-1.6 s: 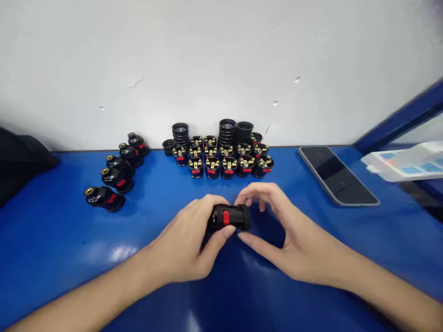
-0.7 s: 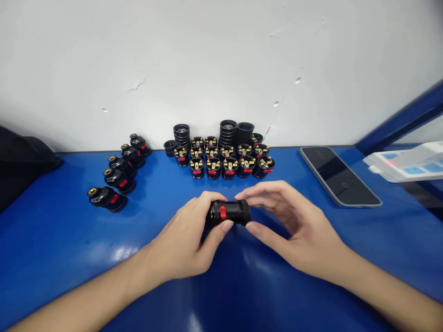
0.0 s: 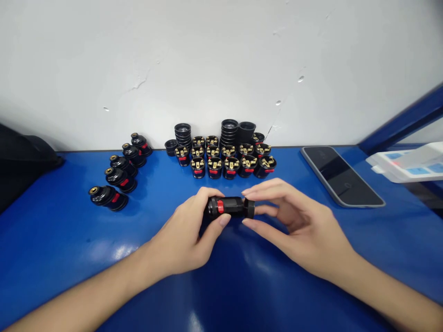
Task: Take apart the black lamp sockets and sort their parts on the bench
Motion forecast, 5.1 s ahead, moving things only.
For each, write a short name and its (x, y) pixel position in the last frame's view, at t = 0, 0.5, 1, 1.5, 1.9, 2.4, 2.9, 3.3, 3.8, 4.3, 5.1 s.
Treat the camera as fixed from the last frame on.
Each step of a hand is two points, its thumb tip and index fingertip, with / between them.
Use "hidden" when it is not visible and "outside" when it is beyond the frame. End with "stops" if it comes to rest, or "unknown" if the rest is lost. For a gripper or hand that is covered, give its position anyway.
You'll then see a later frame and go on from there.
black socket body with red switch: (230, 207) (232, 209) (238, 225) (241, 224) (241, 221) (238, 226) (240, 218) (241, 225) (240, 238) (238, 239) (231, 225)
black domed socket cap: (213, 207) (210, 210) (215, 223) (218, 225) (213, 219) (211, 220) (215, 222) (179, 168) (180, 122) stops
left hand: (226, 217)/(225, 203) (226, 220)/(220, 200) (235, 231)/(229, 223) (240, 237)/(232, 221) (236, 227)/(230, 217) (234, 213)/(225, 222) (224, 201)/(224, 226) (197, 176)/(181, 174) (189, 129)/(184, 126) (190, 128)/(185, 129) (190, 128)/(178, 118)
right hand: (249, 219)/(249, 203) (242, 223)/(235, 198) (245, 241)/(231, 212) (244, 227)/(233, 212) (244, 235)/(238, 207) (250, 236)/(246, 236) (253, 228)/(247, 230) (240, 237)/(263, 235) (236, 252)/(254, 241) (239, 258)/(249, 243) (243, 237)/(251, 243)

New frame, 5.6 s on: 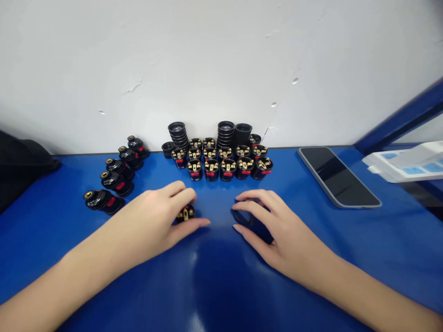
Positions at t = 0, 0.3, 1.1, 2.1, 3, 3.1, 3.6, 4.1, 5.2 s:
black socket body with red switch: (185, 215) (175, 177) (181, 170) stops
black threaded socket ring: (241, 214) (242, 214) (231, 231) (170, 147) (168, 144) stops
black socket body with red switch: (108, 202) (108, 202) (108, 202) hidden (108, 201) (113, 206) (162, 215) (230, 235) (232, 228)
black domed socket cap: (93, 199) (93, 199) (93, 199) (93, 199) (97, 197) (107, 200) (150, 211) (211, 227) (215, 229)
black threaded socket ring: (117, 207) (117, 207) (117, 207) hidden (117, 206) (122, 211) (168, 221) (245, 237) (246, 226)
left hand: (206, 219)/(191, 210) (183, 181)/(180, 172) (213, 232)/(224, 236) (165, 146)/(167, 145) (110, 183)/(82, 195) (113, 185)/(84, 200) (186, 210)/(156, 217) (230, 215)/(220, 228) (231, 237)/(226, 226)
right hand: (242, 222)/(233, 212) (244, 220)/(239, 214) (234, 251)/(251, 239) (238, 237)/(235, 219) (237, 238)/(231, 219) (238, 239)/(232, 220) (236, 240)/(230, 220) (237, 250)/(234, 226) (240, 236)/(238, 227)

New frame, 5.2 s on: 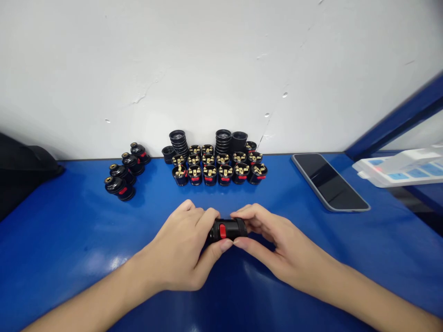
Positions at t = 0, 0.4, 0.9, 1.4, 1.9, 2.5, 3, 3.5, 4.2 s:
black socket body with red switch: (228, 230) (227, 228) (227, 224) (227, 222) (229, 224) (228, 221) (228, 220) (228, 220) (227, 217)
black domed socket cap: (213, 231) (213, 227) (213, 223) (213, 222) (215, 224) (214, 220) (215, 220) (214, 219) (213, 216)
black threaded socket ring: (242, 229) (242, 233) (240, 226) (240, 222) (242, 225) (241, 221) stops
left hand: (227, 239)/(223, 229) (228, 233)/(218, 241) (228, 233)/(223, 226) (228, 232)/(220, 224) (229, 232)/(221, 225) (228, 230)/(222, 221) (227, 229)/(221, 220) (225, 229)/(222, 217) (226, 227)/(220, 215)
right hand: (235, 238)/(234, 229) (240, 240)/(234, 232) (240, 232)/(235, 220) (242, 230)/(239, 213) (238, 235)/(236, 212) (240, 231)/(237, 213) (239, 230)/(236, 208) (238, 231)/(238, 207) (249, 220)/(256, 200)

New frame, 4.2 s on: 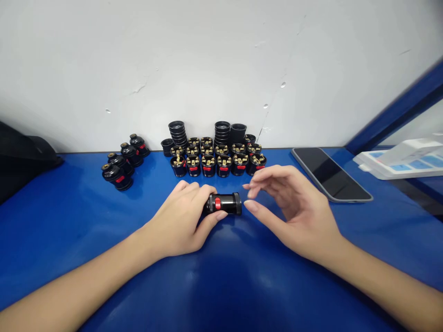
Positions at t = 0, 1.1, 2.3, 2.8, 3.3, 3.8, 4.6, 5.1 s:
black socket body with red switch: (225, 203) (225, 204) (227, 201) (228, 201) (222, 199) (223, 210) (231, 211) (231, 217)
black domed socket cap: (210, 203) (210, 204) (208, 200) (208, 200) (200, 197) (223, 202) (231, 201) (231, 208)
black threaded socket ring: (238, 204) (240, 205) (241, 202) (242, 203) (247, 198) (242, 197) (215, 186) (162, 142)
left hand: (224, 213)/(218, 202) (223, 212)/(219, 204) (220, 212)/(219, 195) (221, 208)/(220, 197) (213, 192)/(213, 199) (228, 219)/(226, 193) (206, 193)/(214, 192) (163, 142)/(162, 142)
right hand: (247, 201)/(254, 180) (235, 214)/(232, 198) (235, 214)/(232, 191) (236, 225)/(233, 187) (244, 209)/(242, 196) (244, 212)/(250, 168) (233, 222)/(228, 185) (234, 222)/(223, 199)

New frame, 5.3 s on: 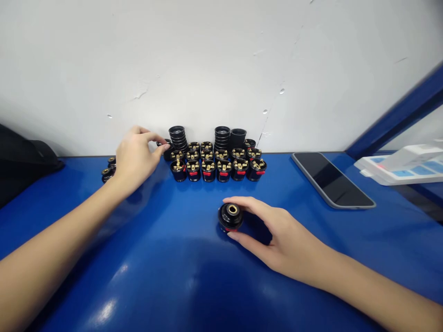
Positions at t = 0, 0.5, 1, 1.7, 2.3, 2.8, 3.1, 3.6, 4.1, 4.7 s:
black socket body with red switch: (230, 224) (230, 224) (236, 212) (234, 230) (235, 226) (229, 220) (235, 223) (233, 216) stops
black domed socket cap: (231, 214) (231, 214) (215, 209) hidden hidden hidden (215, 224) (210, 189) (177, 128) (177, 129)
left hand: (167, 145)/(165, 145) (170, 148)/(168, 147) (196, 166)/(193, 167) (225, 204)/(210, 236) (221, 205)/(207, 235) (215, 197)/(208, 232) (215, 195)/(208, 237) (221, 194)/(213, 176) (191, 137)/(176, 137) (187, 132)/(180, 134)
right hand: (234, 228)/(224, 206) (233, 229)/(223, 212) (237, 221)/(225, 210) (231, 241)/(229, 237) (232, 231)/(225, 224) (238, 229)/(235, 230) (257, 228)/(253, 256) (233, 226)/(245, 215) (233, 227)/(244, 217) (233, 227)/(249, 217)

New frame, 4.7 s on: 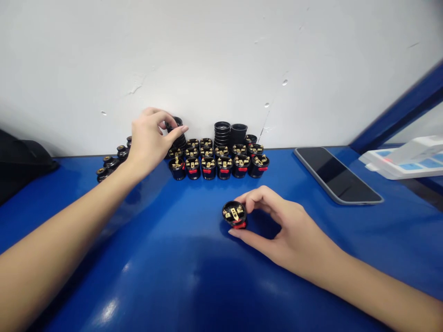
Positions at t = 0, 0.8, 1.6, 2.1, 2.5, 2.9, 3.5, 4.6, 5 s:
black socket body with red switch: (235, 215) (235, 215) (236, 214) (226, 210) (181, 191) (152, 170) (152, 150) stops
assembled black lamp socket: (104, 175) (104, 175) (104, 175) (104, 175) (104, 175) (104, 175) (104, 175) (220, 226) (237, 219)
left hand: (186, 128)/(178, 130) (185, 124)/(178, 130) (199, 132)/(194, 126) (221, 220)/(220, 211) (175, 195)/(174, 190) (142, 166)/(144, 172) (152, 144)/(148, 146) (224, 224)/(219, 222) (234, 230)/(237, 212)
right hand: (236, 227)/(253, 216) (234, 227)/(252, 218) (234, 227)/(250, 215) (238, 227)/(239, 225) (240, 227)/(241, 227) (239, 226)/(242, 228) (240, 227)/(242, 229) (240, 220)/(232, 207) (242, 222)/(224, 204)

